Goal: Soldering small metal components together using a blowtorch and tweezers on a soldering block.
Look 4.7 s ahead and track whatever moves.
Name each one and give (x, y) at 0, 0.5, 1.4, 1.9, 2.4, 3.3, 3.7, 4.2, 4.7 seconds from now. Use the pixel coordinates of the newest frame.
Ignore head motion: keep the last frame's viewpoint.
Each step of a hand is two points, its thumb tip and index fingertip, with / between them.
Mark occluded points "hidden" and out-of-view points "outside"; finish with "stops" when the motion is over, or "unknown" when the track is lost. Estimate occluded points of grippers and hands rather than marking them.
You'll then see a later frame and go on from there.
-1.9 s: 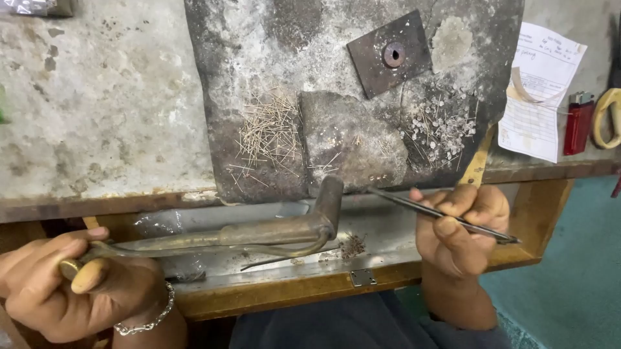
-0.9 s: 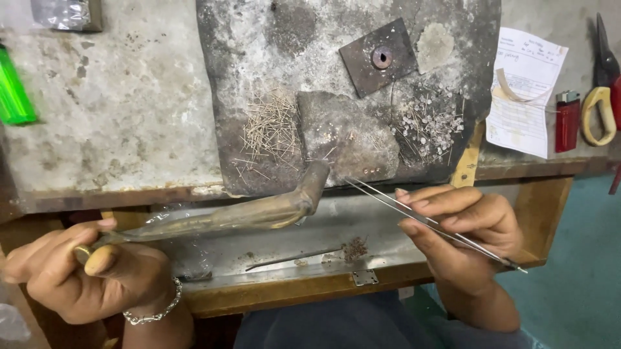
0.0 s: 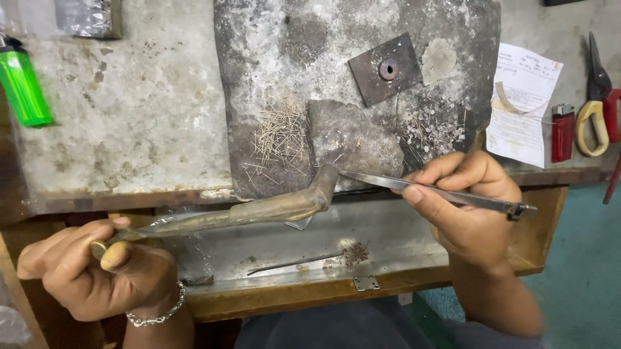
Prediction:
brass blowtorch: (219, 218) (261, 214) (263, 211) (267, 216) (264, 221) (266, 219) (265, 219) (264, 218) (235, 219)
long metal tweezers: (438, 192) (462, 195) (453, 199) stops
left hand: (117, 258)/(110, 238) (172, 237)/(159, 217) (179, 235)/(162, 217) (182, 235)/(167, 217) (175, 243)/(158, 224) (181, 242)/(162, 223) (180, 243)/(161, 223) (178, 241)/(159, 222) (143, 245)/(145, 229)
right hand: (410, 194)/(448, 189) (453, 197)/(477, 194) (449, 205)/(467, 200) stops

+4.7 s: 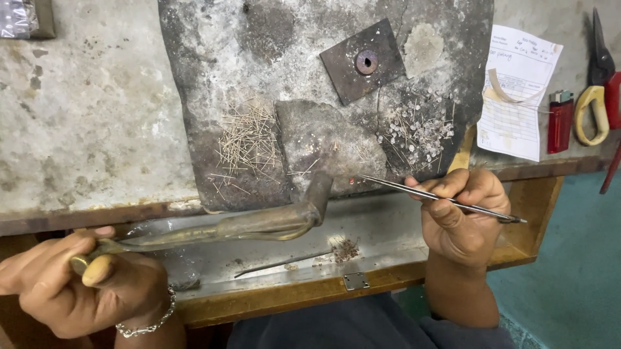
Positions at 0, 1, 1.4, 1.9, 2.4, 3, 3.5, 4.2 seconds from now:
brass blowtorch: (207, 231) (190, 217) (173, 216) (175, 217) (181, 215) (250, 216) stops
long metal tweezers: (444, 200) (444, 273) (410, 237) (408, 214) (427, 206) (446, 197) (440, 204) (442, 205)
left hand: (96, 273)/(108, 247) (68, 279)/(71, 259) (45, 280)/(55, 263) (52, 280)/(56, 261) (60, 277)/(63, 260) (148, 252)/(135, 232) (154, 252)/(139, 230) (154, 250)/(139, 226)
right hand: (437, 207)/(460, 200) (423, 279)/(456, 276) (380, 241)/(410, 242) (388, 210)/(411, 205) (411, 203)/(437, 202) (444, 203)/(462, 199) (441, 212)/(456, 207) (443, 215)/(461, 210)

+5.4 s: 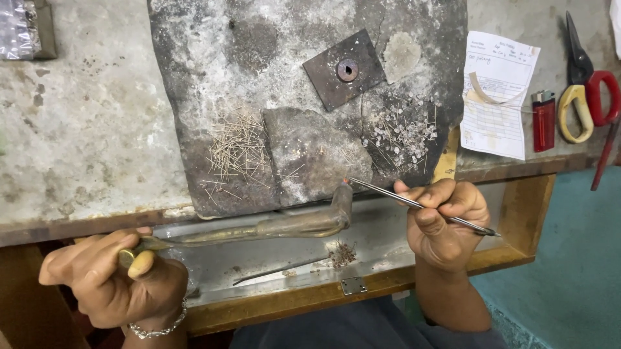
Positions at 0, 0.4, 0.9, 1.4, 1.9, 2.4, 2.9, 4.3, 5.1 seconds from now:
brass blowtorch: (240, 233) (238, 236) (237, 236) (226, 235) (202, 230) (197, 229) (172, 223) (201, 231) (248, 226)
long metal tweezers: (425, 207) (424, 207) (424, 207) (424, 207) (436, 237) (428, 273) (407, 233) (456, 203) (437, 204)
left hand: (143, 263)/(131, 246) (140, 266)/(126, 245) (141, 268)/(125, 246) (131, 269)/(116, 249) (99, 271)/(101, 254) (95, 276)/(89, 252) (52, 287)/(61, 268) (93, 281)/(89, 256) (154, 256)/(141, 238)
right hand: (424, 216)/(443, 210) (425, 217)/(442, 212) (424, 216)/(443, 212) (424, 217)/(443, 213) (436, 242)/(451, 240) (408, 279)/(431, 273) (383, 244)/(416, 240) (450, 206)/(471, 205) (435, 210)/(452, 207)

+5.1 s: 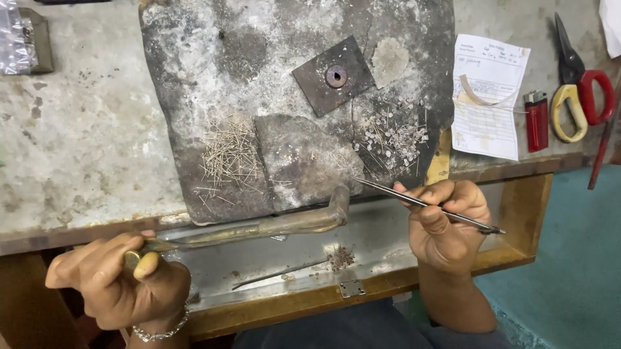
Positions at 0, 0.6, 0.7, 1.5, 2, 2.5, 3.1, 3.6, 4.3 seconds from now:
brass blowtorch: (243, 232) (239, 239) (240, 240) (240, 239) (240, 240) (234, 241) (193, 236) (191, 235) (189, 232)
long metal tweezers: (430, 207) (426, 207) (426, 207) (426, 208) (426, 208) (427, 208) (432, 210) (405, 276) (444, 213)
left hand: (148, 263)/(137, 245) (147, 271)/(131, 251) (144, 271)/(132, 250) (144, 270)/(129, 251) (143, 271)/(130, 251) (135, 285)/(125, 254) (83, 285)/(74, 266) (83, 290)/(76, 274) (73, 288)/(85, 271)
right hand: (428, 213)/(445, 210) (426, 215)/(443, 211) (426, 215)/(443, 211) (425, 215)/(443, 209) (425, 216)/(444, 210) (426, 216)/(443, 211) (432, 217)/(449, 212) (382, 274)/(401, 274) (430, 213)/(462, 221)

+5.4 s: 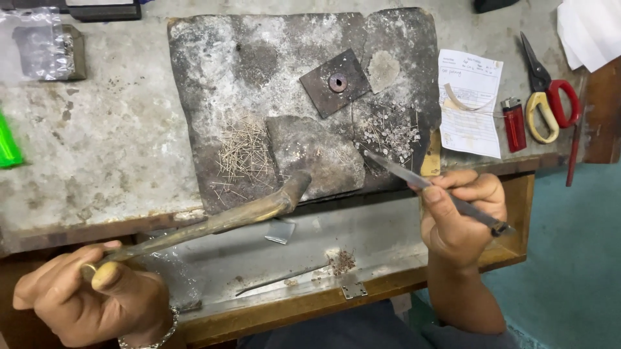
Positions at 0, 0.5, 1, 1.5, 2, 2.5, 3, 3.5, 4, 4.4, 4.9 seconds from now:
brass blowtorch: (204, 226) (207, 227) (212, 224) (206, 224) (223, 222) (228, 223) (229, 222) (238, 215) (241, 223) (236, 222) (221, 222)
long metal tweezers: (439, 193) (401, 218) (402, 214) (389, 231) (410, 225) (404, 221) (405, 216) (405, 213) (403, 227) (402, 234) (395, 226)
tiny metal disc: (367, 153) (328, 176) (329, 176) (330, 177) (330, 177) (330, 177) (332, 170) (333, 172) stops
left hand: (103, 272)/(101, 264) (103, 272)/(98, 261) (111, 262)/(103, 255) (99, 263)/(96, 259) (120, 255)/(115, 245) (130, 254)/(122, 246) (133, 253)/(124, 247) (143, 245)/(135, 235) (149, 249)/(138, 239) (139, 247)/(130, 241) (121, 248)/(114, 244)
right hand: (432, 190)/(457, 196) (386, 226)/(416, 225) (391, 222)/(420, 220) (373, 248)/(397, 243) (392, 234)/(426, 231) (386, 233)/(415, 226) (391, 227)/(418, 221) (389, 224)/(417, 218) (384, 234)/(410, 234) (383, 241)/(411, 238) (381, 235)/(407, 232)

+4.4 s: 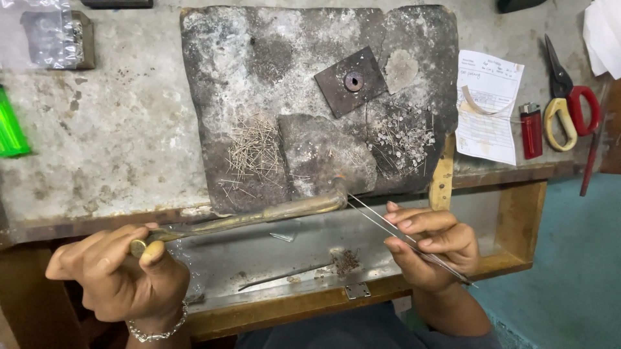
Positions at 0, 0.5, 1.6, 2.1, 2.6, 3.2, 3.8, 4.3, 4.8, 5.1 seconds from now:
brass blowtorch: (244, 221) (230, 221) (219, 225) (217, 225) (234, 224) (232, 223) (252, 217) (262, 217) stops
long metal tweezers: (412, 240) (406, 232) (402, 234) (398, 240) (455, 233) (450, 236) (414, 241) (444, 233) (447, 230) (441, 233)
left hand: (148, 244)/(139, 237) (129, 245)/(122, 239) (124, 257)/(113, 245) (121, 257)/(110, 245) (141, 254)/(131, 240) (138, 251)/(126, 242) (162, 243)/(149, 234) (170, 241)/(164, 231) (166, 243)/(153, 236) (167, 243)/(158, 232)
right hand: (393, 246)/(423, 246) (391, 240)/(419, 239) (386, 243)/(415, 241) (382, 253)/(412, 248) (441, 235)/(475, 239) (429, 233)/(456, 243) (394, 244)/(420, 251) (427, 232)/(456, 237) (429, 226)/(459, 235) (426, 237)/(459, 243)

